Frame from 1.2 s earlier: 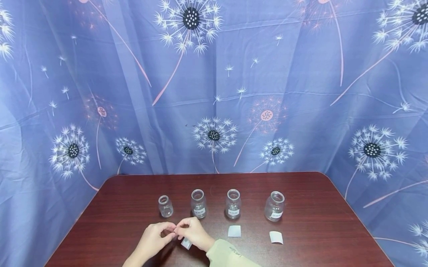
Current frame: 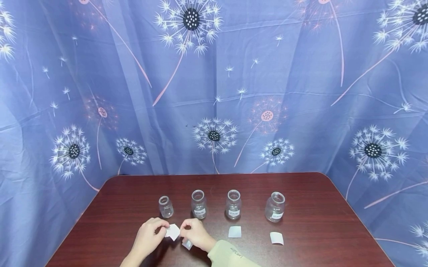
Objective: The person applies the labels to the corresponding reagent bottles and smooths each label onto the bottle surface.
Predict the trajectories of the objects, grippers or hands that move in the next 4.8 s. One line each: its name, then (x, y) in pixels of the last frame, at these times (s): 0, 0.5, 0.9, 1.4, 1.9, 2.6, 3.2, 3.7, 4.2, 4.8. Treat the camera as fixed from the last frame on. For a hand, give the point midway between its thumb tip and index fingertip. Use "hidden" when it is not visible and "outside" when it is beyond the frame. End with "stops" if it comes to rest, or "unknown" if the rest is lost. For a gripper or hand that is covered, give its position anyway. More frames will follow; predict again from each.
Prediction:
white printed sticker label: (171, 231) (164, 224) (168, 225) (170, 228) (173, 226) (175, 224) (169, 222) (166, 217) (165, 214) (165, 213)
left hand: (168, 228) (161, 223) (166, 225) (171, 227) (174, 225) (171, 226) (166, 223) (162, 218) (162, 214) (161, 212)
right hand: (183, 233) (184, 235) (181, 230) (175, 231) (177, 230) (179, 229) (175, 221) (172, 219) (170, 221) (168, 221)

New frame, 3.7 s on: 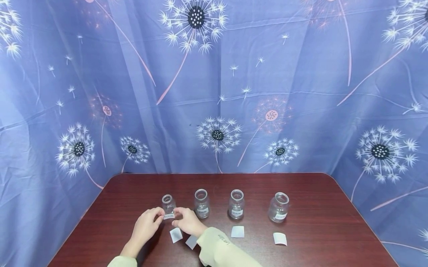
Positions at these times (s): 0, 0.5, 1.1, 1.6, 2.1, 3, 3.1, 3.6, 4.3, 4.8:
left hand: (165, 217) (166, 212) (164, 211) (165, 209) (167, 204) (170, 208) stops

